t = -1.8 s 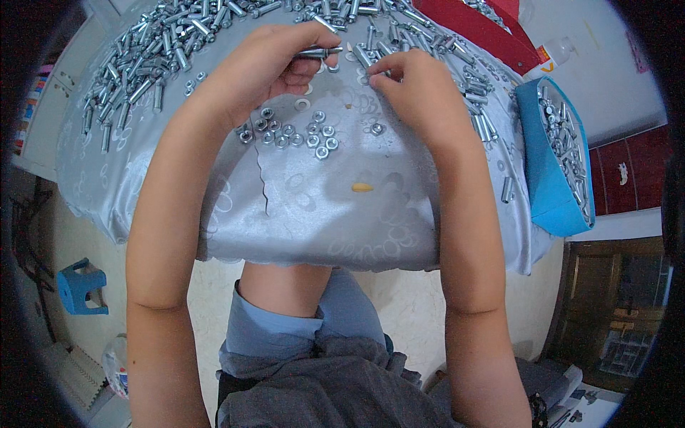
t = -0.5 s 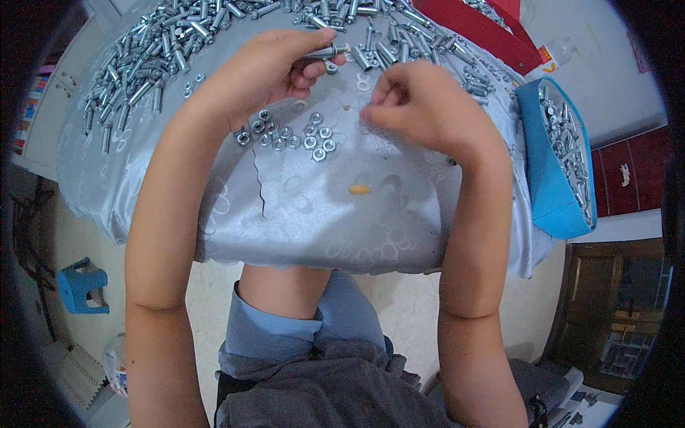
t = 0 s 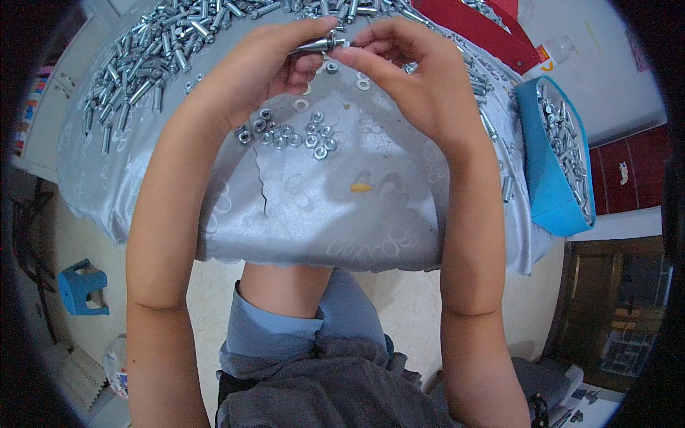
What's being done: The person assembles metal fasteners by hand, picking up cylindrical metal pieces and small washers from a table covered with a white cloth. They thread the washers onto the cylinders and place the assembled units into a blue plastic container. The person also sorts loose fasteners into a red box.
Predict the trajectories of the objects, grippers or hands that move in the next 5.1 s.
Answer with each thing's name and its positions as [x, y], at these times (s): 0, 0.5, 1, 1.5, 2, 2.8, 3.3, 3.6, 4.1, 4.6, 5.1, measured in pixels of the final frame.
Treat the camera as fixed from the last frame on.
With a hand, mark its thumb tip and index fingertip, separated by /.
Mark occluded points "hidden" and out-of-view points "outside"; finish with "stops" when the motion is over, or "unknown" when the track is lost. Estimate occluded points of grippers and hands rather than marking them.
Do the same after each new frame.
silver sleeved anchor bolt: [317, 46] [317, 48] [318, 33] [320, 38] [321, 40] [326, 56] [315, 39] [311, 28] hidden hidden hidden
left hand: [333, 23]/[321, 53] [330, 21]/[327, 48] [324, 2]/[328, 21] [323, 12]/[331, 26] [324, 13]/[336, 33] [334, 27]/[345, 39] [333, 9]/[330, 5] [347, 32]/[342, 33] outside outside [341, 62]/[352, 42]
right hand: [349, 63]/[366, 46] [347, 60]/[352, 39] [350, 49]/[354, 48] [342, 66]/[352, 41] [338, 52]/[356, 32] [330, 68]/[350, 73] [355, 23]/[363, 86] [421, 2]/[403, 30] [451, 5]/[443, 24] [401, 50]/[403, 48] [383, 63]/[381, 40]

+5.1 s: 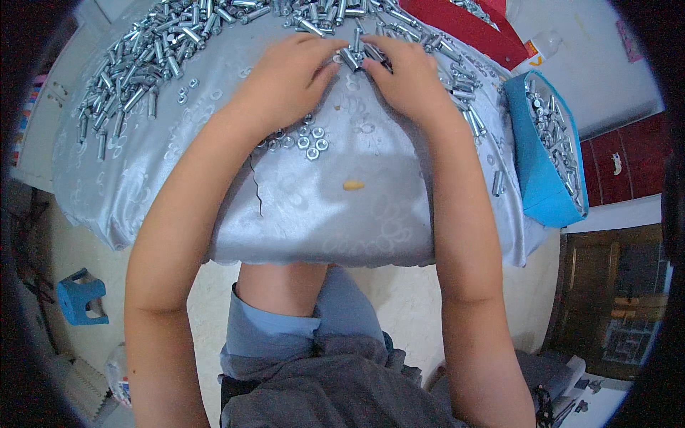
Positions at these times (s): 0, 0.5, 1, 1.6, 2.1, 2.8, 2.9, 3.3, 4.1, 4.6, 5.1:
silver cylindrical sleeve: [349, 60] [341, 78] [331, 41] [316, 27] [332, 41] [350, 46] [347, 45] [327, 28] [345, 42] [291, 35] [300, 42]
silver threaded bolt: hidden [367, 65] [360, 62] [343, 42] [407, 12] [390, 15] [382, 16] [321, 42] [345, 42] [302, 31] [312, 38]
flat metal washer: hidden hidden hidden [355, 86] [355, 86] [355, 86] [355, 86] [355, 86] hidden hidden [340, 52]
left hand: [330, 64]/[341, 44] [328, 81]/[339, 71] [333, 47]/[330, 46] [299, 21]/[304, 25] [322, 36]/[325, 36] [340, 51]/[338, 38] [342, 51]/[339, 35] [323, 32]/[322, 13] [344, 29]/[343, 59] [302, 15]/[314, 38] [308, 23]/[317, 46]
right hand: [372, 63]/[370, 41] [383, 69]/[372, 52] [369, 71]/[374, 60] [358, 49]/[361, 43] [421, 12]/[400, 6] [376, 17]/[365, 7] [368, 19]/[356, 9] [357, 24]/[350, 28] [354, 22]/[346, 67] [358, 82]/[363, 78] [344, 54]/[344, 55]

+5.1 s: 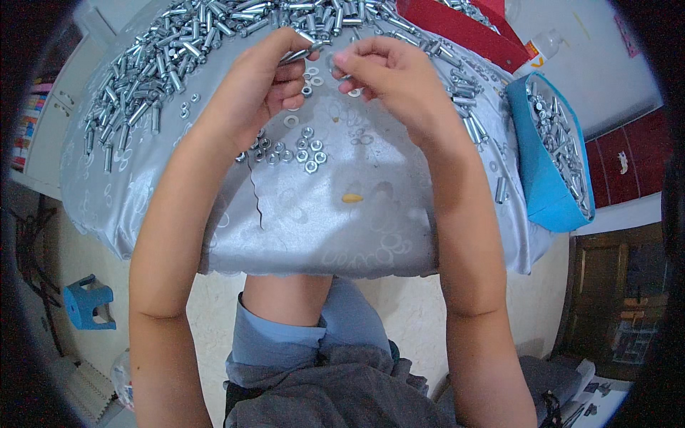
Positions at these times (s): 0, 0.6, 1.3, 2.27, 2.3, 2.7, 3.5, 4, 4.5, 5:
silver cylindrical sleeve: [294, 57] [295, 64] hidden [258, 31] [258, 31] [269, 39] [297, 60] stops
silver threaded bolt: [307, 51] [307, 61] hidden [264, 24] [264, 24] [278, 32] [311, 55] [314, 57] [315, 55] [308, 59]
flat metal washer: [336, 64] [321, 54] hidden hidden hidden hidden hidden hidden [322, 54] [317, 56]
small spring washer: hidden hidden hidden hidden hidden [369, 66] [324, 50] [325, 51] [326, 52] [321, 55]
silver hex nut: hidden hidden [352, 78] [352, 78] [352, 78] [352, 78] [352, 78] [352, 78] [351, 79] [330, 51]
left hand: [302, 37]/[313, 59] [310, 42]/[310, 66] [319, 25]/[323, 55] [260, 13]/[271, 27] [261, 13]/[272, 27] [288, 24]/[297, 43] [314, 42]/[306, 64] [323, 36]/[322, 61] [321, 41]/[335, 61] [316, 42]/[315, 65]
right hand: [340, 66]/[341, 67] [334, 50]/[330, 48] [358, 44]/[356, 40] [402, 91]/[409, 84] [402, 91]/[409, 85] [373, 75]/[379, 69] [332, 61]/[333, 52] [329, 60]/[332, 46] [359, 80]/[366, 70] [338, 48]/[331, 43]

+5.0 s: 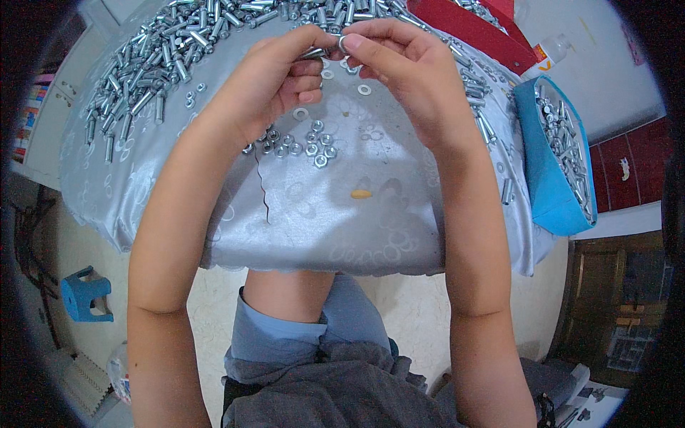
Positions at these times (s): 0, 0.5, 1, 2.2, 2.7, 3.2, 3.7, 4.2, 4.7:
silver cylindrical sleeve: [314, 52] [302, 57] [317, 57] [320, 52] [318, 52] [325, 60] [330, 57] [324, 49] hidden
silver threaded bolt: [321, 50] [314, 54] hidden hidden hidden hidden [343, 59] [338, 45] hidden
flat metal washer: [331, 48] [325, 51] [327, 54] [327, 52] [326, 51] [333, 54] [339, 58] [358, 39] hidden
silver hex nut: [345, 44] [338, 48] [338, 52] [337, 52] [333, 51] [339, 55] [346, 60] [365, 38] hidden
left hand: [330, 34]/[328, 57] [323, 31]/[324, 53] [338, 26]/[330, 56] [330, 23]/[335, 46] [329, 20]/[336, 47] [339, 27]/[334, 60] [330, 18]/[340, 45] [356, 44]/[354, 47] [299, 6]/[305, 19]
right hand: [354, 41]/[346, 36] [345, 48]/[335, 48] [349, 49]/[331, 51] [352, 71]/[359, 49] [350, 79]/[358, 42] [340, 58]/[344, 73] [320, 69]/[343, 87] [411, 9]/[390, 67] [447, 14]/[428, 38]

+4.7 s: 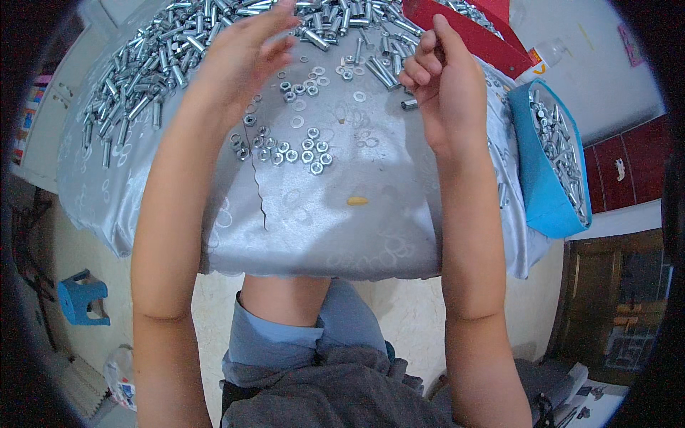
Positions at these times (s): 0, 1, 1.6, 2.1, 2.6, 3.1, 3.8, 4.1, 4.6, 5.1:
silver threaded bolt: [385, 68] [385, 68] [389, 69] [507, 44] [516, 49] [515, 44] hidden hidden hidden hidden
small bunch of anchor bolts: hidden hidden hidden [396, 77] [382, 81] hidden hidden hidden hidden hidden
handful of silver anchor bolts: hidden hidden hidden hidden hidden [446, 46] [408, 58] [411, 68] [428, 70] outside
left hand: [297, 14]/[303, 27] [284, 35]/[274, 24] [309, 59]/[306, 48] [378, 74]/[381, 62] [397, 76]/[367, 60] outside [283, 15]/[299, 26] [287, 17]/[305, 29] [288, 14]/[306, 26] [278, 21]/[297, 29]
right hand: [443, 23]/[424, 47] [386, 90]/[399, 88] [396, 71]/[407, 75] [523, 40]/[508, 42] [526, 41]/[511, 44] [518, 40]/[505, 43] [405, 66]/[420, 61] [405, 70]/[419, 66] [424, 56]/[424, 64] outside

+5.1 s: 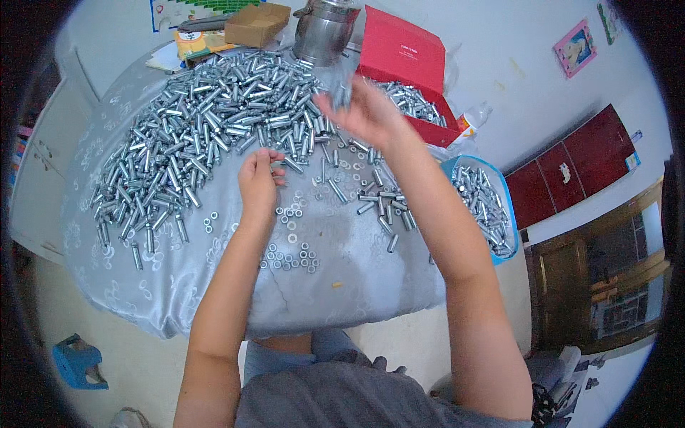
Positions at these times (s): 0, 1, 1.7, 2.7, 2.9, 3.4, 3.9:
handful of silver anchor bolts: hidden [374, 154] [372, 163] [328, 76] hidden hidden hidden
left hand: [262, 151]/[275, 155] [271, 151]/[284, 157] [278, 154]/[291, 162] [278, 158]/[291, 165] [270, 156]/[282, 162] stops
right hand: [345, 88]/[331, 98] [374, 147]/[384, 149] [364, 165]/[377, 163] [331, 64]/[312, 73] [307, 72]/[297, 86] [418, 143]/[413, 145] [410, 191]/[399, 168]

